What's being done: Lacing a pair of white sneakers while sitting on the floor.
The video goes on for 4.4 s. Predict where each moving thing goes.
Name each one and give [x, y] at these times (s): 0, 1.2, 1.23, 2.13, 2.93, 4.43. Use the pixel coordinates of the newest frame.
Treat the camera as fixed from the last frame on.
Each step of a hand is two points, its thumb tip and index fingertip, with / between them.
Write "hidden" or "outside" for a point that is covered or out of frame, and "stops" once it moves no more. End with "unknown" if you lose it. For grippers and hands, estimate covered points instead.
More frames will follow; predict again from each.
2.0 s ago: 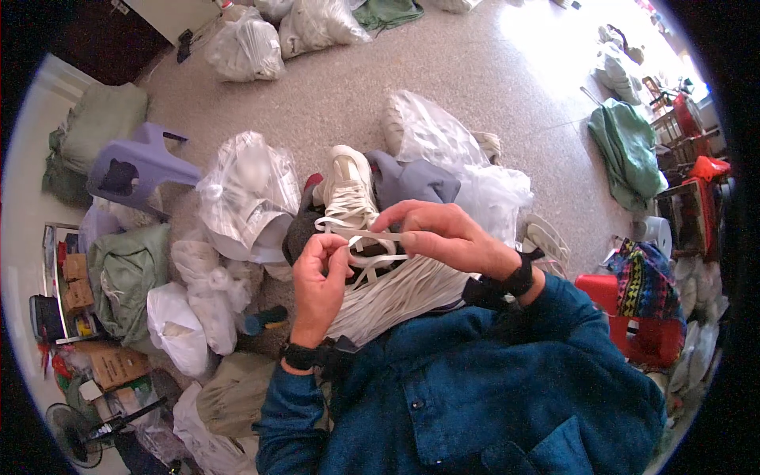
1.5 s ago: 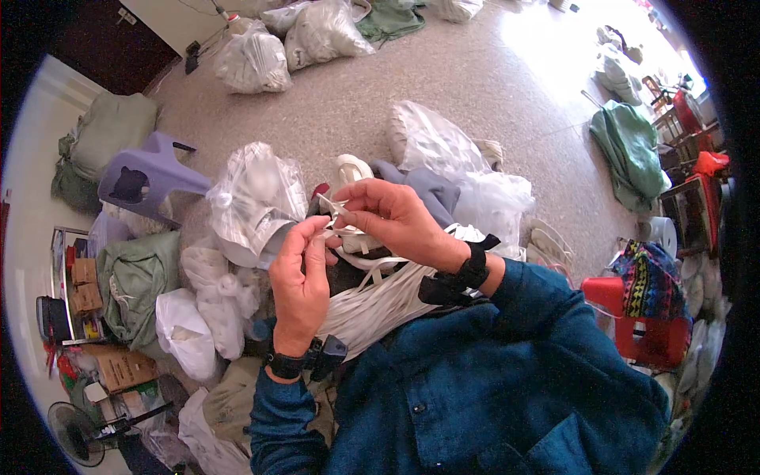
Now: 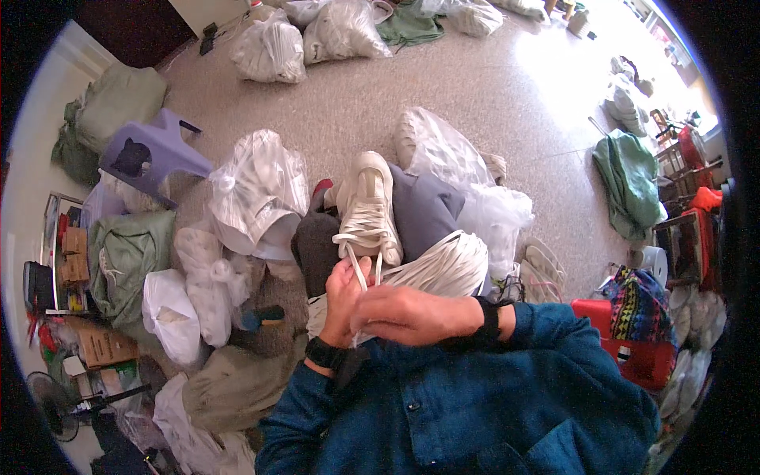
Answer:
white laced sneaker: [368, 211] [369, 215] [370, 216] [353, 224] [307, 240] [348, 209]
white laced sneaker: [343, 196] [343, 196] [343, 196] hidden [364, 211] [416, 135]
white flat shoelace: [362, 268] [365, 243] [365, 242] [350, 234] [283, 260] [317, 230]
left hand: [364, 258]/[365, 258] [339, 243]/[359, 236] [339, 243]/[359, 236] [316, 241]/[339, 232] [267, 269]/[284, 255] [297, 239]/[321, 229]
right hand: [369, 324]/[358, 318] [388, 244]/[393, 244] [389, 244]/[394, 243] [379, 241]/[387, 210] [394, 243]/[387, 223] [427, 137]/[419, 125]

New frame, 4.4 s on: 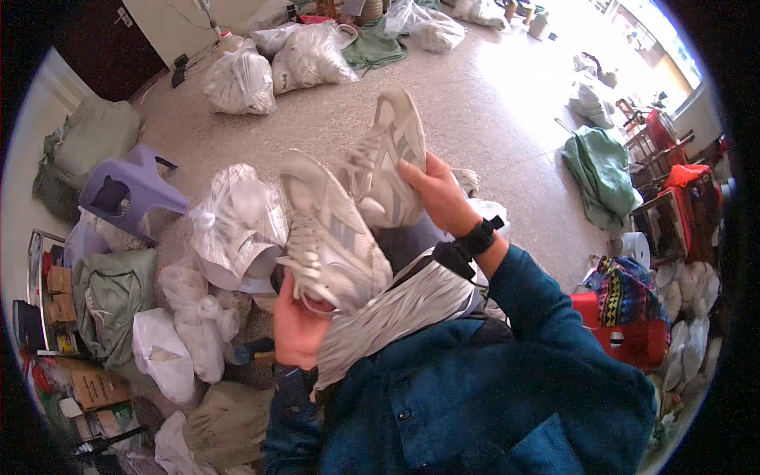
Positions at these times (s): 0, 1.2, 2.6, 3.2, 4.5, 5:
white laced sneaker: [330, 237] [582, 200] [518, 258] stops
white laced sneaker: [389, 160] [608, 202] hidden hidden hidden hidden
white flat shoelace: [303, 261] [564, 188] hidden hidden hidden hidden
clear plastic bag of sneakers: [481, 214] [481, 214] [481, 214] [449, 184] [436, 182] [436, 182]
left hand: [284, 271]/[306, 259] [310, 273]/[309, 262] [296, 270]/[288, 254] [320, 281]/[313, 262] [308, 270]/[300, 260] [306, 267]/[298, 256]
right hand: [401, 163]/[392, 151] [576, 213]/[574, 205] [510, 286]/[509, 290] [487, 237]/[487, 232] [396, 219]/[398, 202] [393, 217]/[397, 200]

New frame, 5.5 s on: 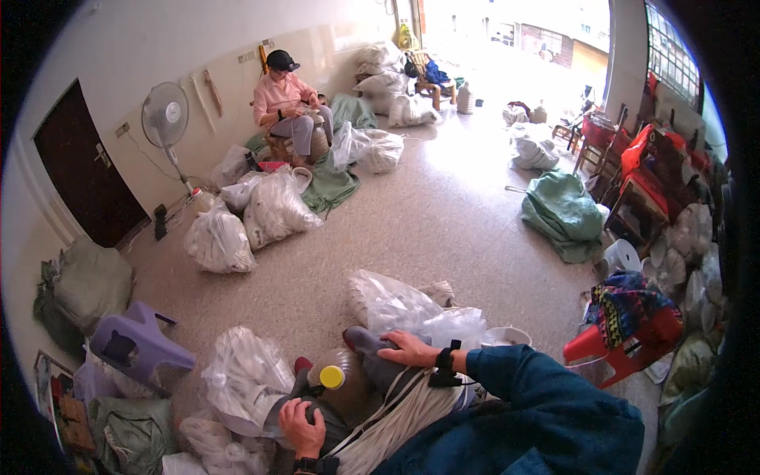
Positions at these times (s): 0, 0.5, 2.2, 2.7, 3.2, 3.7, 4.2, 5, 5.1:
clear plastic bag of sneakers: [412, 309] [412, 309] [412, 309] [412, 309] [412, 309] [405, 309] [404, 306] [395, 314] [390, 314]
left hand: [317, 412]/[308, 405] [317, 413]/[308, 405] [317, 412]/[308, 405] [316, 412]/[309, 406] [311, 414]/[305, 407] [310, 416]/[304, 408] [318, 374]/[314, 360] [351, 329]/[354, 324] [343, 326]/[345, 319]
right hand: [381, 352]/[381, 337] [381, 353]/[381, 338] [380, 360]/[375, 343] [381, 359]/[376, 343] [431, 329]/[430, 328] [419, 331]/[421, 323] [382, 344]/[371, 335] [428, 352]/[421, 345] [426, 363]/[417, 360]

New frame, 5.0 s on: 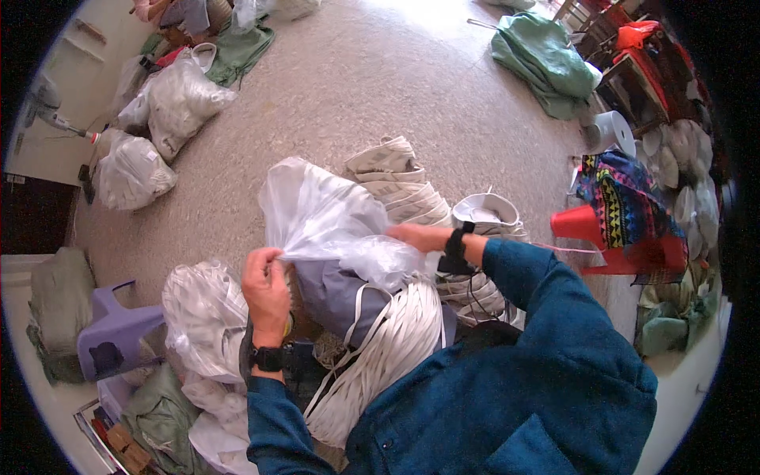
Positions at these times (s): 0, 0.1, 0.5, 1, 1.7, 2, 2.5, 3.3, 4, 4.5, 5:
clear plastic bag of sneakers: [332, 223] [325, 226] [324, 233] [283, 289] [333, 258] [345, 252] [355, 263] [335, 236] [290, 249] [331, 268] [343, 289]
nested pair of white unlaced sneakers: hidden hidden hidden hidden hidden hidden hidden hidden [367, 190] [458, 74] [250, 366]
left hand: [276, 264]/[277, 256] [265, 263]/[264, 252] [310, 300]/[299, 287] [327, 297]/[327, 287] [247, 317]/[248, 308] [248, 336]/[254, 318] [293, 403]/[291, 397] [299, 389]/[317, 386] [195, 300]/[195, 280] [259, 327]/[244, 308] [267, 437]/[219, 403]
right hand: [391, 250]/[381, 240] [391, 270]/[380, 263] [402, 273]/[387, 278] [299, 348]/[272, 329] [332, 246]/[313, 230] [338, 200]/[335, 198] [327, 211]/[326, 208] [306, 207]/[300, 203] [398, 220]/[381, 204] [573, 94]/[525, 44] [246, 306]/[239, 317]

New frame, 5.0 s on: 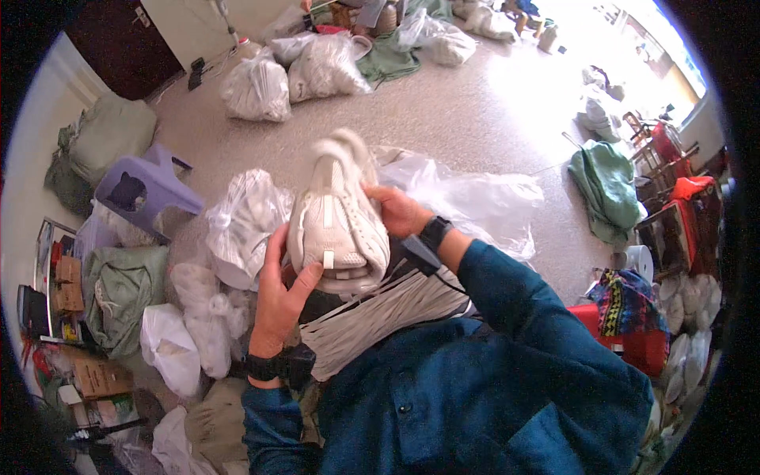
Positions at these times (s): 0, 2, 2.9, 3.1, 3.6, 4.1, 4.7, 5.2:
nested pair of white unlaced sneakers: [338, 220] [353, 243] [353, 243] [353, 243] [353, 243] [353, 243] [348, 237] [350, 237]
white flat shoelace: hidden [411, 252] [350, 257] [381, 232] [496, 244] [389, 268] [364, 255] [362, 252]
left hand: [322, 267]/[294, 225] [345, 291]/[340, 267] [112, 272]/[121, 269] [146, 293]/[148, 292] [256, 353]/[253, 353] [370, 268]/[358, 269] [370, 272]/[360, 254] [377, 279]/[365, 258]
right hand: [361, 186]/[342, 195] [427, 230]/[428, 236] [502, 249]/[504, 259] [563, 179]/[561, 210] [579, 178]/[569, 172] [407, 250]/[401, 254] [374, 244]/[373, 244] [372, 243]/[377, 242]

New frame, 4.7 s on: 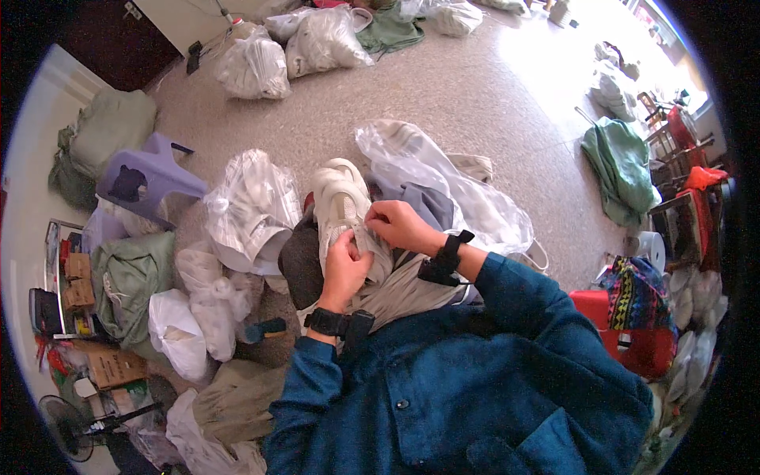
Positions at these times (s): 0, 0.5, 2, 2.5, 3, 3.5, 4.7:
white flat shoelace: [362, 234] [361, 231] [354, 239] [337, 287] [405, 219] [393, 214] [393, 234]
left hand: [369, 252]/[359, 233] [375, 260]/[364, 238] [357, 250]/[353, 255] [312, 282]/[306, 290] [353, 268]/[359, 275] [374, 255]/[376, 255] [355, 275]/[360, 274]
right hand: [372, 224]/[371, 223] [371, 221]/[377, 221] [363, 241]/[370, 230] [372, 233]/[366, 233] [488, 164]/[479, 156] [386, 253]/[386, 254] [433, 220]/[433, 221]

